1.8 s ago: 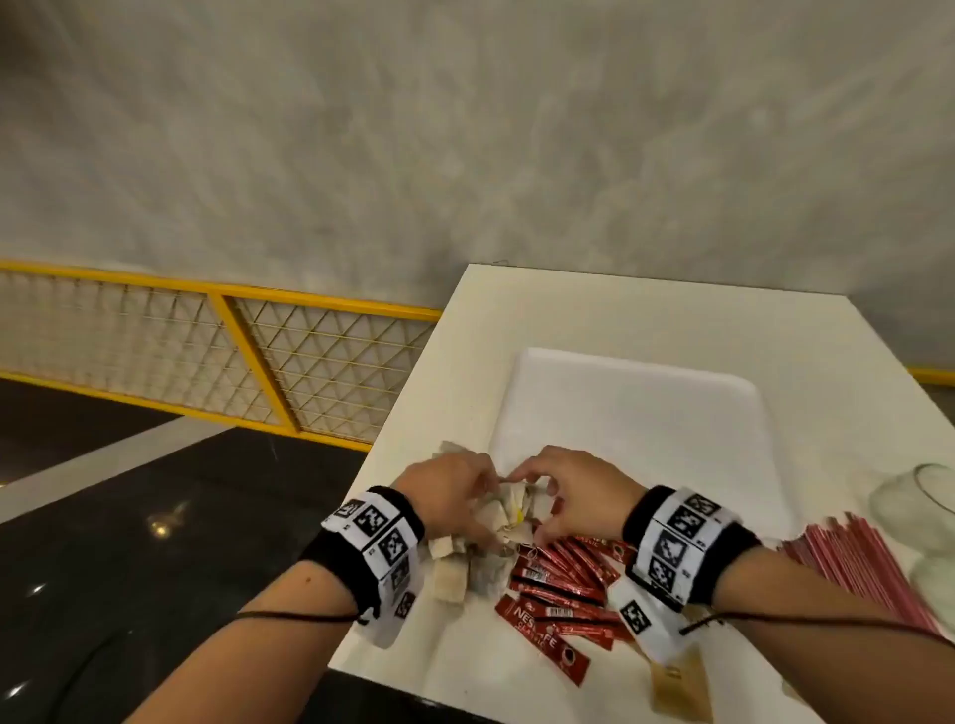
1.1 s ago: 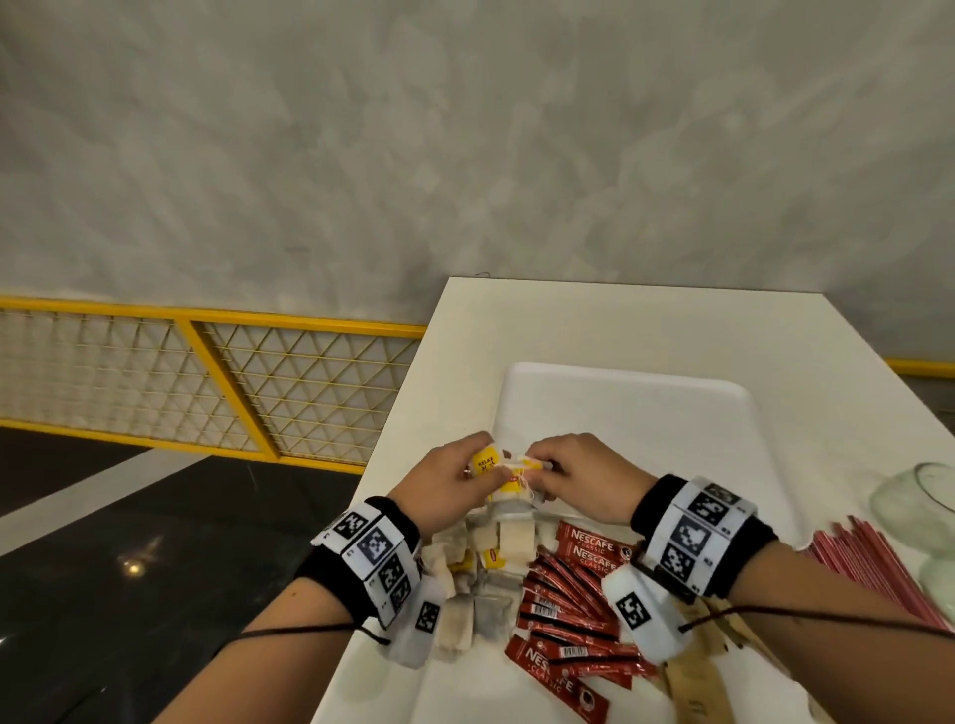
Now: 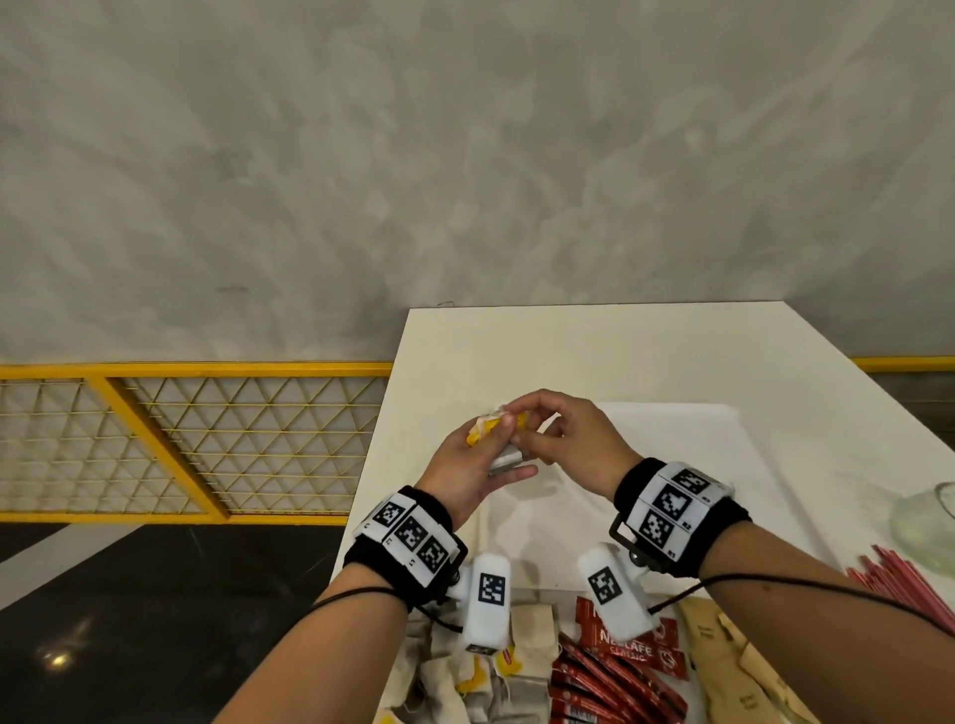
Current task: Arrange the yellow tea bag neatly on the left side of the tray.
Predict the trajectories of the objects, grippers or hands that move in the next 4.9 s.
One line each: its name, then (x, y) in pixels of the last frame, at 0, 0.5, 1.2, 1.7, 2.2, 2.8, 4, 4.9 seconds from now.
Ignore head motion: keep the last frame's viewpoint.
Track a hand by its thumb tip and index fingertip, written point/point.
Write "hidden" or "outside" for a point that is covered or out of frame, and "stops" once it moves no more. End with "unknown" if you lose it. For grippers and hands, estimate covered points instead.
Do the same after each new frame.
bunch of yellow-tagged tea bags: (497, 437) (502, 417) (496, 409) (490, 412) (458, 411) (452, 420) (494, 409) (469, 433)
yellow-tagged tea bag: hidden hidden (545, 403) (557, 339) (512, 437) (503, 413) hidden (501, 402)
yellow-tagged tea bag: hidden hidden hidden hidden hidden hidden (536, 407) (536, 452)
left hand: (510, 413)/(528, 416) (506, 410)/(506, 411) (506, 407)/(506, 392) (496, 408)/(492, 400) (463, 405)/(458, 399) (455, 415)/(453, 404) (519, 397)/(520, 398) (463, 418)/(477, 422)
right hand: (512, 434)/(508, 418) (520, 401)/(525, 396) (549, 393)/(544, 385) (576, 327)/(568, 323) (521, 427)/(520, 426) (513, 398)/(510, 401) (539, 392)/(535, 389) (535, 437)/(539, 436)

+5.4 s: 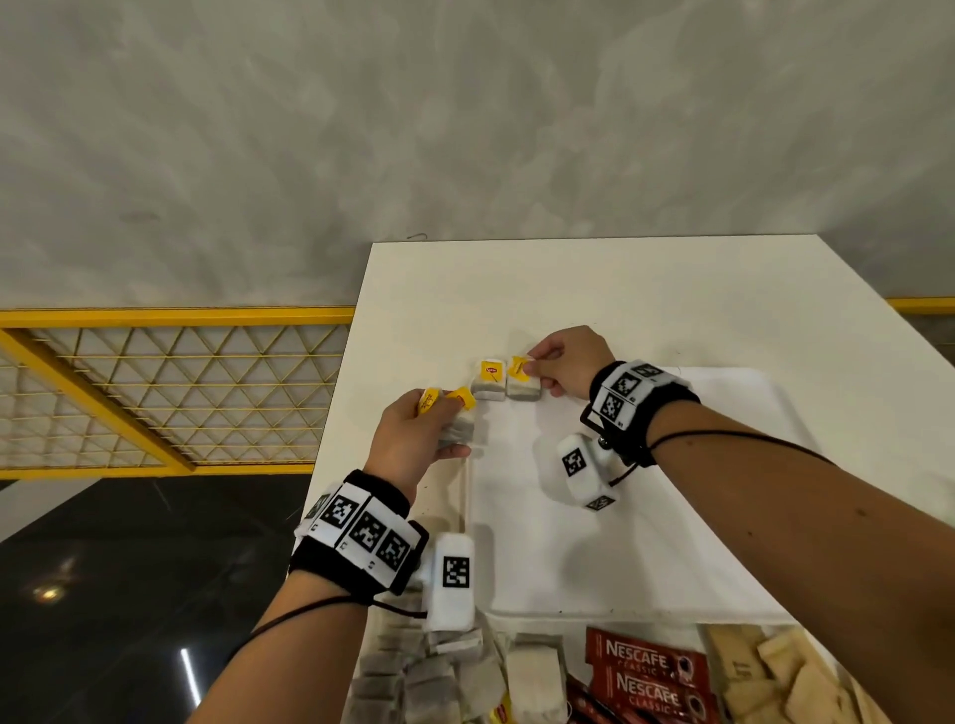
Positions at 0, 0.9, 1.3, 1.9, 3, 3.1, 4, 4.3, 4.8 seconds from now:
bunch of yellow-tagged tea bags: (451, 413) (466, 397) (499, 382) (501, 369) (460, 413) (462, 415) hidden hidden hidden
yellow-tagged tea bag: hidden (513, 383) (546, 377) (543, 366) (552, 378) stops
yellow-tagged tea bag: hidden hidden hidden hidden hidden hidden (485, 438) (478, 378) (449, 377)
left hand: (460, 394)/(462, 401) (478, 374)/(492, 379) (516, 360)/(535, 364) (519, 357)/(536, 362) (473, 402)/(485, 404) (479, 408)/(486, 406) (493, 400)/(512, 408) (526, 348)/(526, 349) (470, 366)/(481, 355)
right hand: (528, 371)/(531, 365) (538, 363)/(540, 363) (566, 352)/(571, 341) (547, 342)/(544, 330) (555, 368)/(562, 366) (552, 368)/(564, 364) (551, 346)/(554, 349) (548, 339)/(550, 341) (532, 341)/(529, 341)

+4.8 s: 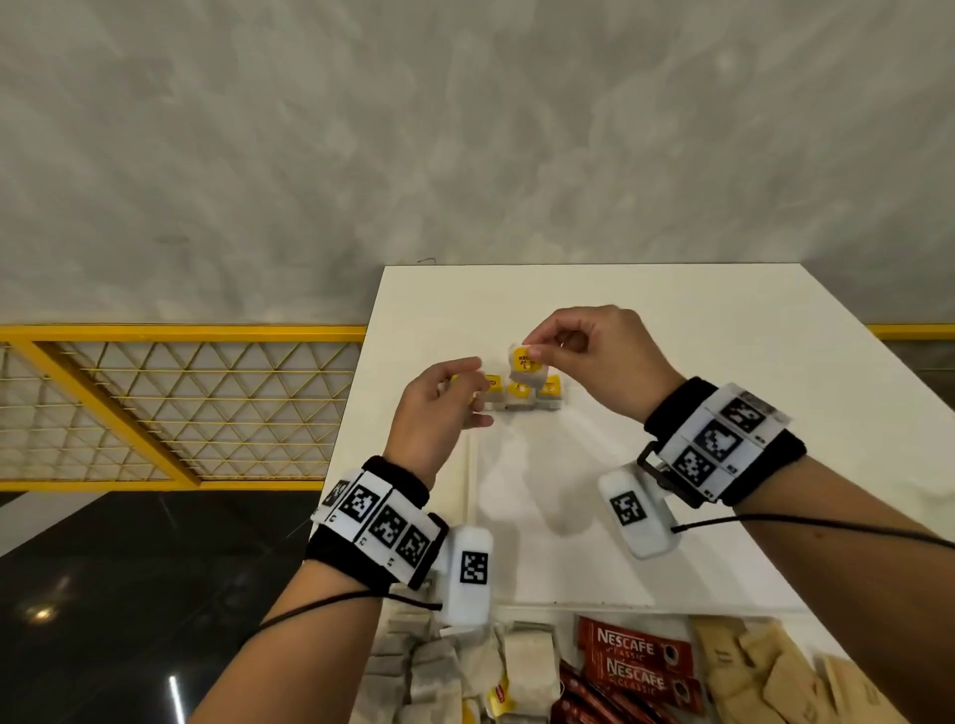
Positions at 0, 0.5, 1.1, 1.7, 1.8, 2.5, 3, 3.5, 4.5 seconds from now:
yellow-tagged tea bag: (527, 366) (495, 427) hidden hidden hidden hidden hidden (491, 404) (491, 404)
yellow-tagged tea bag: (455, 382) (426, 404) (467, 422) (519, 410) (521, 405) (527, 391) (529, 377) (529, 436) (524, 410)
left hand: (475, 372)/(485, 363) (425, 404)/(439, 392) (473, 407)/(498, 397) (509, 402)/(535, 407) (508, 396)/(528, 408) (509, 366)/(528, 386) (510, 374)/(518, 379) (458, 394)/(467, 396) (428, 578)/(443, 562)
right hand: (530, 351)/(528, 351) (497, 410)/(496, 410) (495, 350)/(490, 359) (552, 348)/(552, 353) (557, 346)/(555, 345) (544, 361)/(549, 339) (534, 343)/(532, 343) (522, 420)/(525, 418) (470, 545)/(468, 523)

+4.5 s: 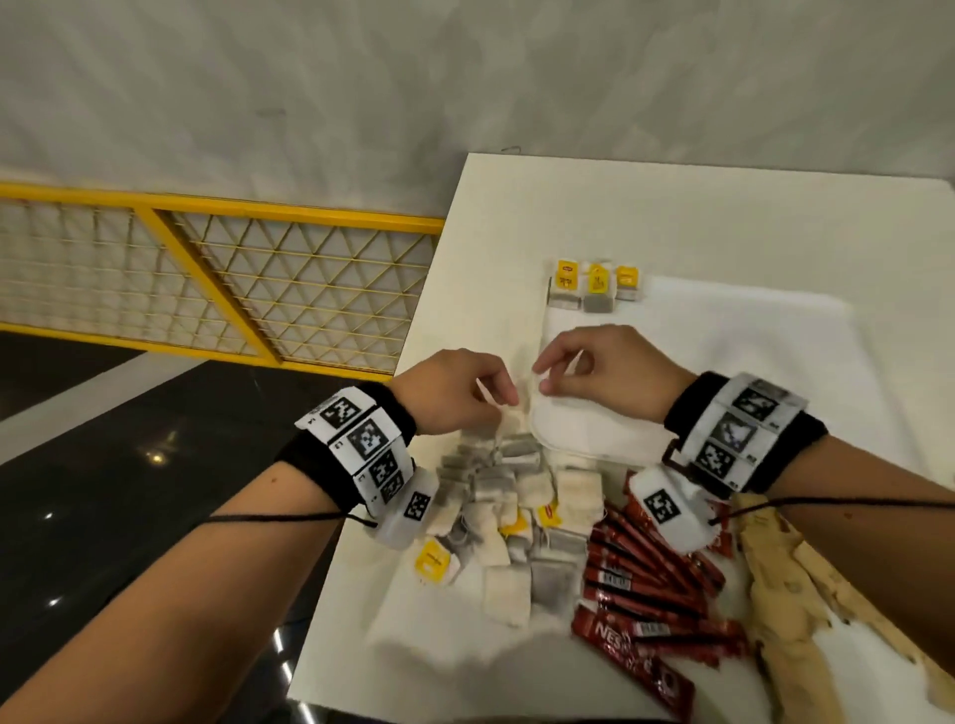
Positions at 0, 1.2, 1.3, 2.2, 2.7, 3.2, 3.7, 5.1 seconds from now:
bunch of yellow-tagged tea bags: hidden (513, 403) (513, 396) (535, 378) (540, 390) (563, 375) (566, 330) (538, 297)
yellow-tagged tea bag: hidden hidden hidden hidden hidden (598, 374) (604, 353) (636, 295)
left hand: (498, 413)/(513, 402) (503, 387)/(495, 375) (504, 382)/(509, 370) (547, 367)/(547, 362) (554, 394)/(556, 359) (574, 377)/(573, 353) (594, 354)/(588, 324) (552, 301)/(552, 281)
right hand: (539, 390)/(538, 373) (572, 445)/(566, 394) (584, 440)/(571, 392) (553, 414)/(552, 377) (584, 489)/(575, 477) (602, 352)/(597, 365) (603, 332)/(607, 336) (645, 278)/(658, 273)

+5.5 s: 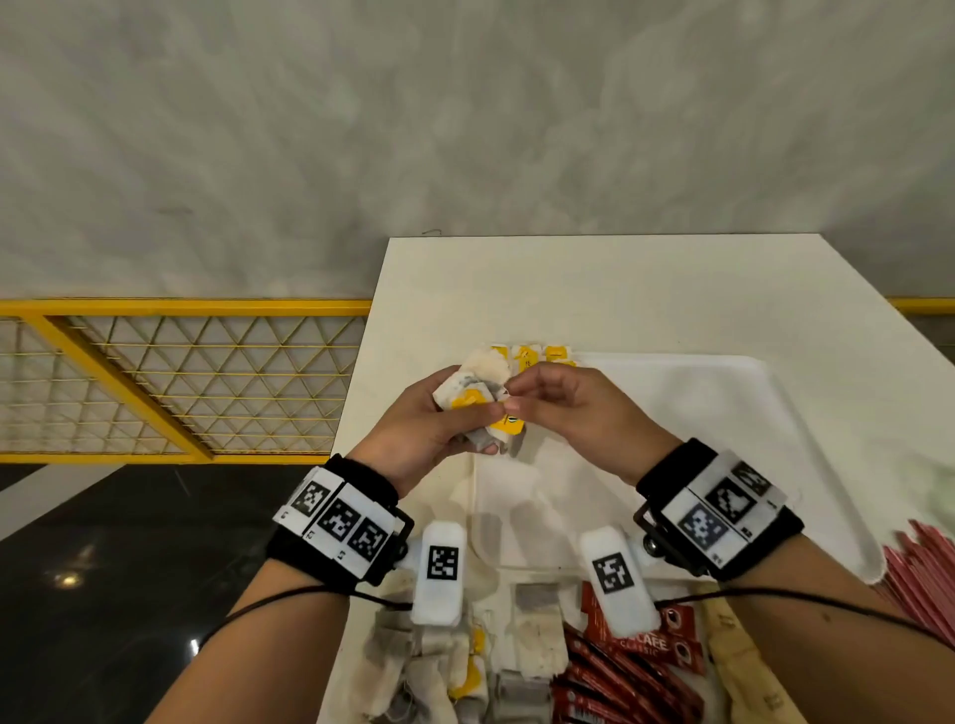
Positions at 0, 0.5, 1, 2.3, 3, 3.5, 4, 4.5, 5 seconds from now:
bunch of yellow-tagged tea bags: (477, 396) (488, 381) (492, 370) (424, 393) (477, 410) (501, 390) (480, 399) (462, 396) (443, 405)
yellow-tagged tea bag: (507, 422) (544, 372) (541, 372) (493, 392) hidden hidden hidden hidden (496, 386)
yellow-tagged tea bag: hidden hidden hidden hidden (494, 367) (532, 384) (532, 389) (541, 371) (536, 408)
left hand: (500, 408)/(503, 382) (517, 390)/(507, 368) (521, 371)/(511, 356) (451, 393)/(437, 384) (516, 415)/(508, 401) (530, 388)/(523, 369) (525, 387)/(519, 409) (493, 385)/(498, 384) (465, 392)/(472, 404)
right hand: (510, 405)/(507, 400) (560, 365)/(563, 356) (554, 372)/(558, 351) (498, 374)/(498, 375) (499, 360)/(507, 366) (525, 366)/(539, 378) (548, 328)/(542, 353) (556, 341)/(546, 351) (538, 389)/(540, 393)

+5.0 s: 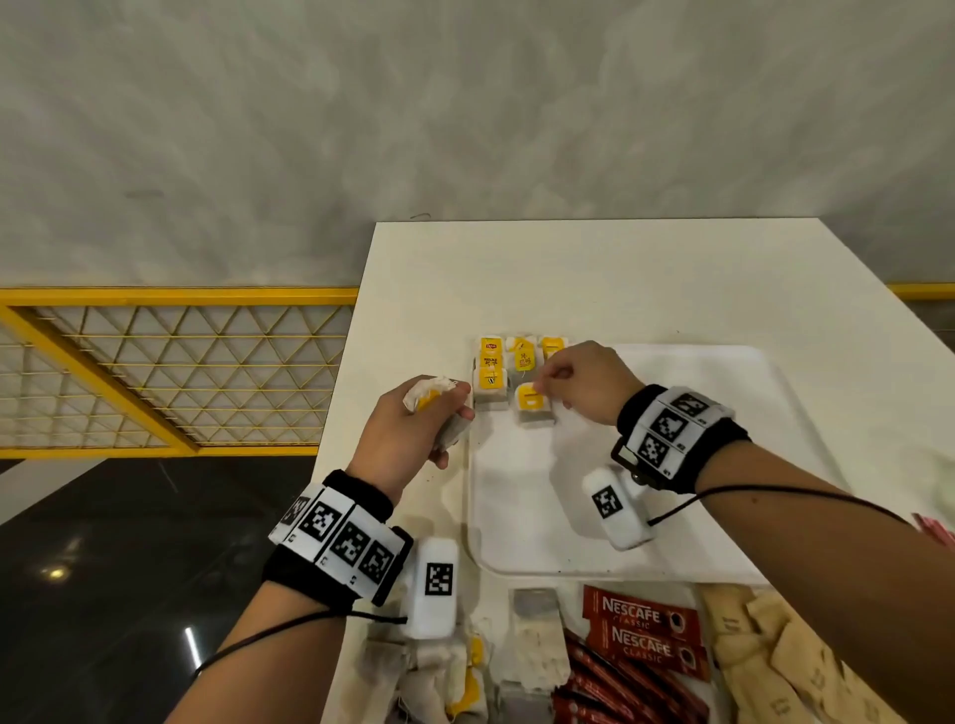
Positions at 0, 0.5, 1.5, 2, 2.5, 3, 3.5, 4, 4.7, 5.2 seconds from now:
bunch of yellow-tagged tea bags: (436, 403) (444, 416) (488, 423) (498, 377) (474, 424) (477, 413) (480, 412) (500, 417) (524, 395) (466, 395)
yellow-tagged tea bag: (533, 403) (523, 380) hidden hidden (527, 381) (527, 381) (527, 381) hidden hidden hidden
yellow-tagged tea bag: hidden hidden (533, 400) (557, 375) (583, 407) (562, 384) (558, 382) hidden hidden (565, 390)
yellow-tagged tea bag: hidden hidden hidden hidden hidden hidden hidden (534, 389) (559, 377) (532, 373)
left hand: (459, 389)/(466, 402) (472, 409)/(476, 414) (555, 434)/(539, 434) (548, 373)/(541, 380) (472, 402)/(499, 415) (480, 403)/(491, 405) (488, 425)/(496, 402) (517, 408)/(523, 399) (554, 392)/(540, 390) (496, 382)/(498, 389)
right hand: (535, 383)/(537, 387) (527, 361)/(528, 356) (543, 382)/(552, 382) (555, 364)/(562, 359) (584, 387)/(580, 386) (569, 366)/(564, 365) (558, 361)/(567, 351) (544, 376)/(547, 381) (567, 352)/(558, 355) (537, 350)/(538, 356)

